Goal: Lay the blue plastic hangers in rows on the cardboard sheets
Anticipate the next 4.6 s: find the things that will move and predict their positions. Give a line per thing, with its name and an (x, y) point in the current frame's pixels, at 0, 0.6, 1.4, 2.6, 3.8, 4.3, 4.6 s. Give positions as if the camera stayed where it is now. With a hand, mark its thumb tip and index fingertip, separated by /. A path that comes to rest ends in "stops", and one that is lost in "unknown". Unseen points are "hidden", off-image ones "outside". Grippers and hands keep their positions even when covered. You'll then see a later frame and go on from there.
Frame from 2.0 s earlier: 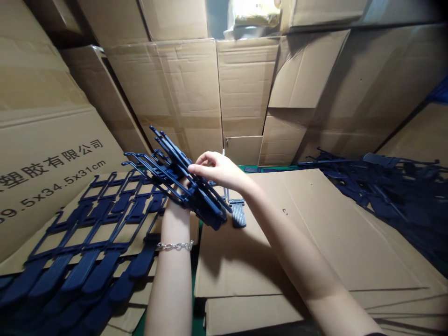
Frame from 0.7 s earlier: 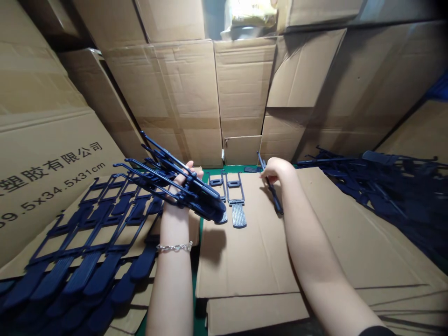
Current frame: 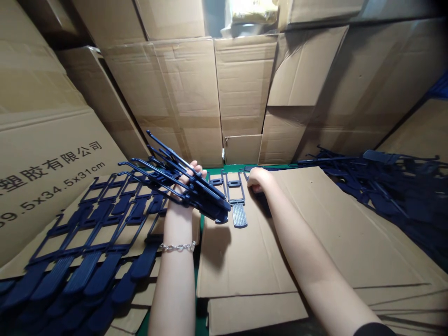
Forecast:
blue plastic hanger: hidden (203, 175) (275, 167) (278, 195) (274, 194) stops
left hand: (192, 169)/(194, 162) (207, 171)/(208, 170) (191, 167)/(193, 163) unknown
right hand: (249, 189)/(250, 190) (199, 172)/(205, 179) (275, 165)/(277, 168) (277, 188)/(279, 188) unknown

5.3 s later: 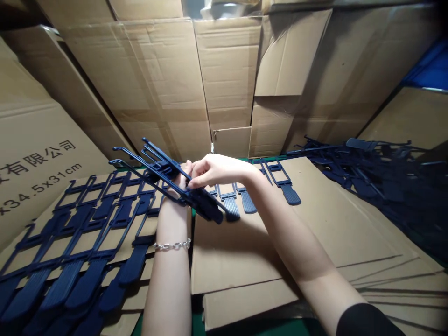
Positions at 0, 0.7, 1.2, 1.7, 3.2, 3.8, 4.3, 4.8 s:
bunch of blue plastic hangers: (171, 179) (156, 182) (166, 180) (164, 182) (132, 189) (151, 186) (187, 187) hidden
blue plastic hanger: (188, 177) (309, 167) (302, 176) (296, 174) (303, 181) stops
blue plastic hanger: hidden hidden hidden hidden (219, 263) (208, 266) stops
blue plastic hanger: hidden hidden hidden hidden hidden hidden (192, 213) (205, 220)
left hand: (192, 159)/(200, 165) (179, 159)/(189, 159) (190, 159)/(199, 161) (189, 160)/(203, 165) (173, 163)/(182, 172) (187, 164)/(193, 176) (222, 176)/(226, 184) unknown
right hand: (191, 186)/(199, 189) (303, 161)/(307, 170) (300, 179)/(300, 180) (292, 172)/(294, 169) (233, 241)/(225, 226) (221, 239)/(219, 235) (202, 226)/(202, 225) (213, 220)/(210, 220)

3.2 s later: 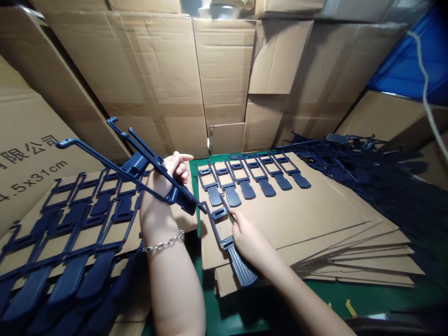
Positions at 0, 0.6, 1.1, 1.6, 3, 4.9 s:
bunch of blue plastic hangers: (143, 175) (161, 173) (196, 172) hidden hidden hidden
blue plastic hanger: (227, 241) (218, 243) (219, 240) stops
blue plastic hanger: hidden hidden (208, 190) (218, 196) (239, 227) (245, 231)
blue plastic hanger: hidden hidden hidden hidden (168, 173) (265, 227)
left hand: (181, 152)/(190, 160) (194, 152)/(200, 164) (228, 161)/(231, 169) unknown
right hand: (238, 223)/(228, 211) (227, 221)/(224, 219) (216, 203)/(215, 203) (224, 198)/(220, 200) (235, 232)/(241, 201) (276, 234)/(273, 220)

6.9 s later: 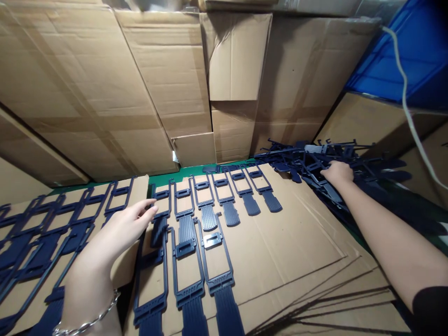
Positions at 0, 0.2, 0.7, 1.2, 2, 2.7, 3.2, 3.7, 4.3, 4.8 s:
tangled cluster of blue plastic hangers: hidden (337, 164) (337, 153) (343, 149) (349, 144) (355, 130) (369, 114) (337, 117) (211, 193) (207, 215)
blue plastic hanger: hidden hidden hidden hidden hidden hidden (308, 119) (260, 124) (118, 189) (93, 197)
left hand: (158, 206)/(157, 204) (161, 207)/(159, 205) (156, 208)/(153, 205) (153, 210)/(151, 206) (149, 212)/(146, 208) (147, 212)/(145, 206) (147, 213)/(147, 205) (158, 213)/(169, 202) (126, 199)/(131, 196) (99, 204)/(96, 219)
right hand: (322, 170)/(328, 165) (325, 171)/(323, 161) (332, 158)/(328, 155) (342, 150)/(334, 146) (351, 144)/(343, 138) (366, 128)/(367, 117) (381, 112)/(390, 106) (351, 120)/(348, 105) (220, 190)/(199, 177) (220, 214)/(187, 205)

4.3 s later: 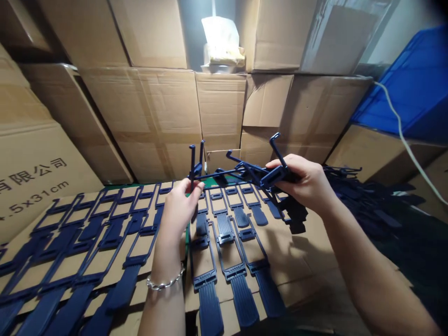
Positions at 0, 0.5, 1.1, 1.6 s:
tangled cluster of blue plastic hangers: (270, 179) (271, 190) (287, 172) (256, 187)
blue plastic hanger: (195, 177) (190, 179) (170, 179) (188, 184)
left hand: (202, 184)/(199, 184) (192, 183)/(190, 193) (172, 172)/(173, 177) (205, 179)/(189, 184)
right hand: (275, 178)/(265, 168) (277, 192)/(264, 180) (292, 175)/(295, 162) (258, 186)/(260, 176)

